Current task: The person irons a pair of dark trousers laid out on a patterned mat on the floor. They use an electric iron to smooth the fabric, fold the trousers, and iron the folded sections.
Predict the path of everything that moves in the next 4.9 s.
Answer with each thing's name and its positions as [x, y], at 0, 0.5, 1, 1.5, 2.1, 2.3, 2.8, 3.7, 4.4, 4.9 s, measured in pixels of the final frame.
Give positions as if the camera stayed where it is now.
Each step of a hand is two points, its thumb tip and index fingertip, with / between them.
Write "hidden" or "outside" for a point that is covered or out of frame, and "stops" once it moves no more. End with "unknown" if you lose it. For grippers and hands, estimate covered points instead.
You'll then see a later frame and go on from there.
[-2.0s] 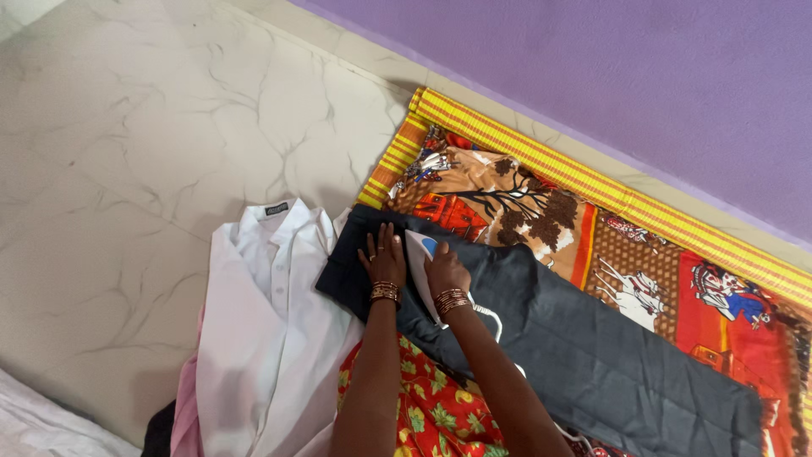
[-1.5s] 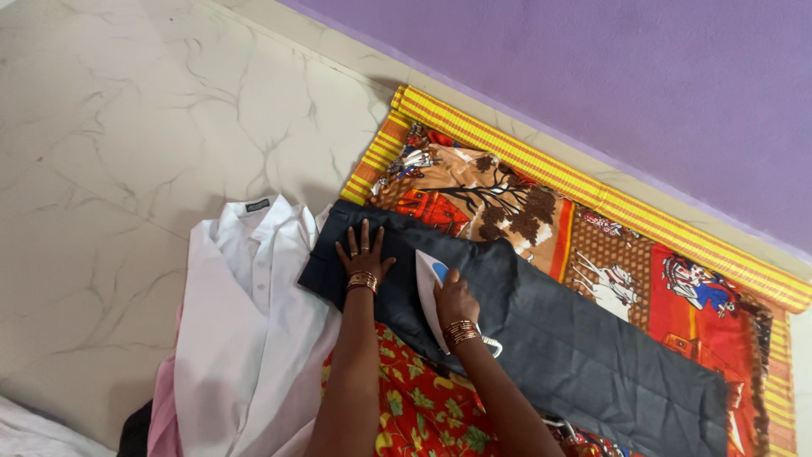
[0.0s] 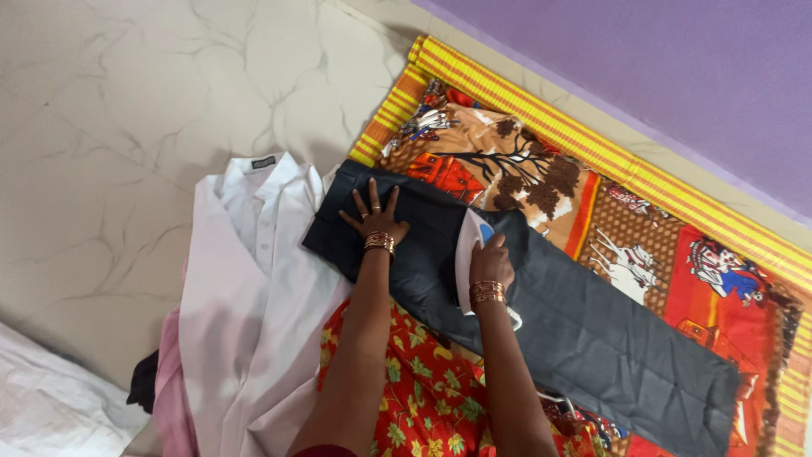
white and blue electric iron: [477, 254] [489, 271] [500, 287] [517, 284] [516, 331] [540, 329] [561, 298] [556, 346] [599, 323] [608, 361]
left hand: [407, 226]/[396, 187] [405, 224]/[396, 188] [410, 223]/[396, 190] [414, 223]/[398, 191] [417, 221]/[401, 190] [416, 223]/[400, 190] [415, 223]/[399, 190] [476, 258]/[478, 227] [484, 271]/[483, 243] [486, 270]/[482, 240]
right hand: [476, 242]/[497, 245] [487, 261]/[511, 263] [497, 280]/[520, 281] [518, 273]/[537, 277] [516, 334]/[532, 320] [541, 326]/[562, 327] [563, 289]/[584, 298] [558, 338]/[578, 345] [604, 314]/[623, 323] [619, 354]/[634, 360]

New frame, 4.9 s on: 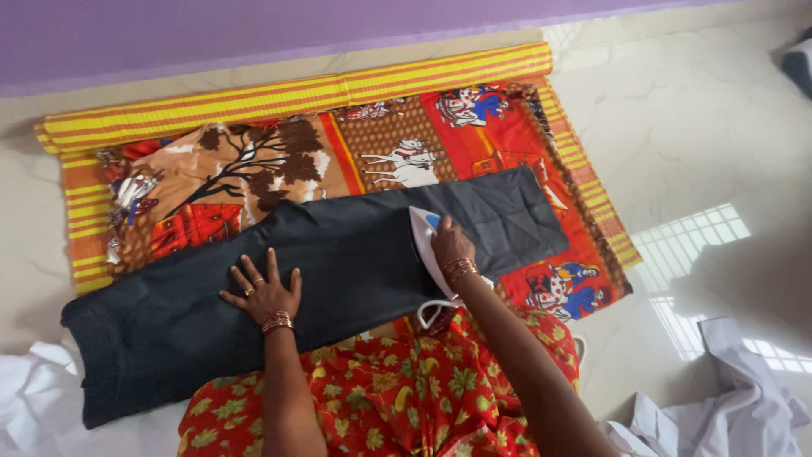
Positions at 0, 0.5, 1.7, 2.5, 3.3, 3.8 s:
white and blue electric iron: [434, 242] [454, 251] [475, 247] [480, 203] [507, 224] [509, 194]
left hand: [296, 270]/[270, 251] [295, 269]/[269, 252] [338, 269]/[320, 248] [348, 276]/[332, 256] stops
right hand: [435, 231]/[446, 225] [454, 246]/[468, 239] [470, 239]/[486, 234] [481, 192]/[492, 189] [509, 217]/[523, 215] [515, 186]/[524, 186]

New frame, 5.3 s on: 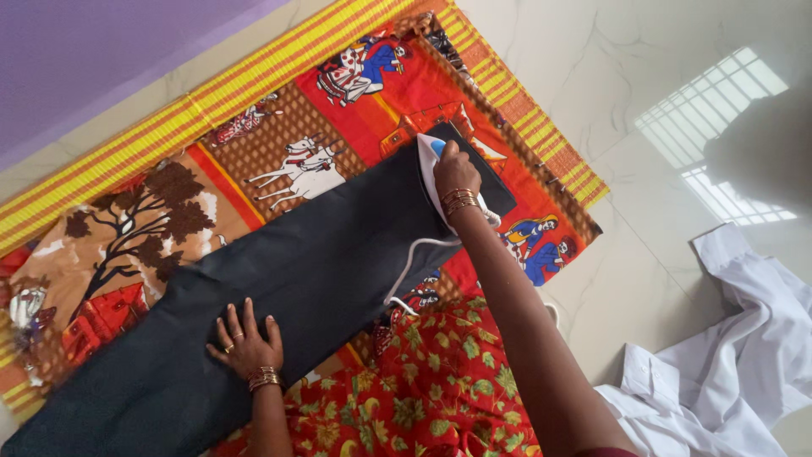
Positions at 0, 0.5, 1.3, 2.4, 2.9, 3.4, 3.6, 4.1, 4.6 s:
white and blue electric iron: [439, 171] [474, 211] [466, 148] [497, 212] [516, 230] [517, 169] [526, 147] [532, 165] [551, 174]
dark trousers: [273, 292] [273, 292] [273, 292] [273, 292] [273, 292] [273, 292] [273, 292] [273, 292] [289, 250]
left hand: [268, 316]/[247, 300] [268, 313]/[247, 296] [267, 313]/[246, 297] [277, 310]/[249, 293] [315, 300]/[292, 281] [425, 278]/[414, 279] [446, 277]/[437, 272] [583, 373]/[566, 359] [478, 224]/[485, 195]
right hand: [444, 156]/[452, 153] [480, 201]/[491, 198] [475, 133]/[481, 132] [508, 199]/[516, 196] [520, 219]/[533, 213] [522, 169]/[542, 159] [531, 150]/[546, 143] [536, 172]/[551, 164] [555, 194]/[578, 183]

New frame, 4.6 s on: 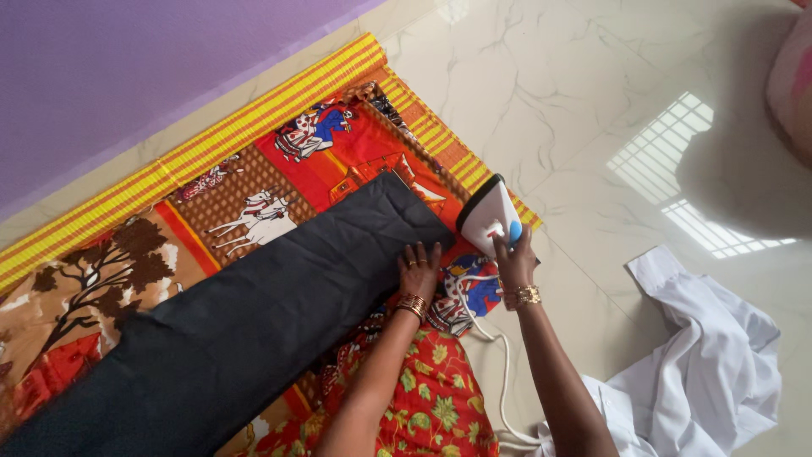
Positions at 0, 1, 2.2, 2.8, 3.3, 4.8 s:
white and blue electric iron: [491, 220] [444, 215] [434, 236] [426, 225] [431, 227] [431, 217]
dark trousers: [235, 317] [186, 376] [175, 389] [174, 386] [175, 387] [148, 412]
left hand: [433, 272]/[436, 244] [334, 250]/[324, 240] [354, 259]/[353, 251] stops
right hand: [496, 238]/[518, 226] [450, 234]/[464, 218] [439, 253]/[448, 231] [433, 244]/[448, 219] [437, 249]/[451, 229] [373, 300]/[386, 259]

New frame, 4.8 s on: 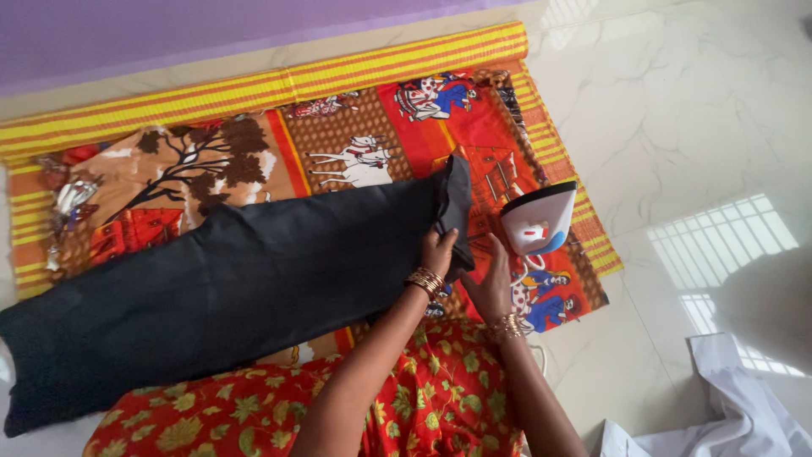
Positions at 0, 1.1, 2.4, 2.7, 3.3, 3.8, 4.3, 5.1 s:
dark trousers: [247, 286] [283, 273] [338, 248] [358, 245] [348, 245] [353, 248] [364, 256] [362, 255]
left hand: [455, 229]/[454, 222] [57, 397]/[16, 432] [228, 274]/[208, 260] [358, 304]/[349, 272] [276, 263]/[264, 248] [222, 253]/[214, 245] [214, 249]/[207, 241] [212, 246]/[206, 233]
right hand: [463, 271]/[496, 238] [449, 227]/[456, 217] [451, 229]/[458, 219] [451, 230]/[458, 220] [439, 236]/[445, 227] [435, 245]/[441, 236] [353, 293]/[356, 273] [246, 357]/[230, 347]

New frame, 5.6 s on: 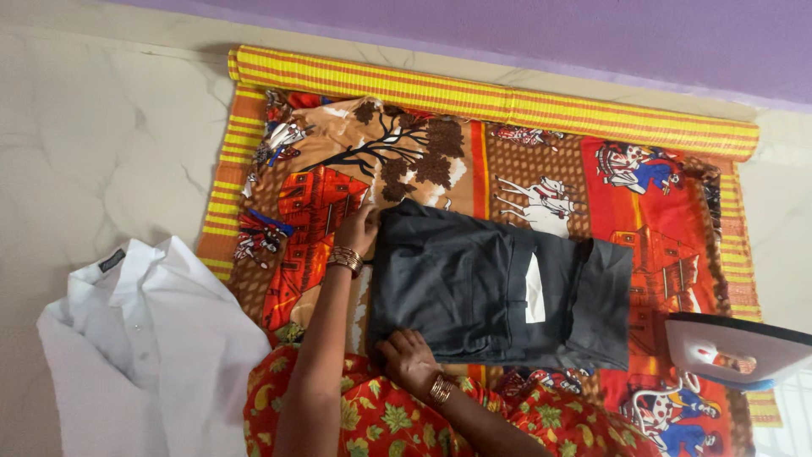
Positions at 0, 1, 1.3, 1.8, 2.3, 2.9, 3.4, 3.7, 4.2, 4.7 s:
white and blue electric iron: [732, 350] [732, 350] [732, 350] [732, 350] [746, 359] outside outside outside outside [790, 362]
dark trousers: [497, 287] [492, 288] [495, 288] [479, 284] [479, 284] [486, 288] [515, 297] [511, 297] [532, 295] [558, 312]
left hand: [377, 223]/[377, 210] [376, 184]/[370, 188] [380, 187]/[371, 181] [421, 255]/[414, 230] [521, 337]/[524, 313] [624, 332]/[619, 296] [661, 363]/[680, 346] [633, 348]/[635, 317] [657, 358]/[687, 333] [547, 314]/[558, 291]
right hand: [380, 361]/[380, 343] [380, 354]/[381, 339] [382, 354]/[377, 339] [573, 328]/[569, 326] [714, 366]/[756, 389] [805, 378]/outside outside outside outside [748, 361]/[789, 367]

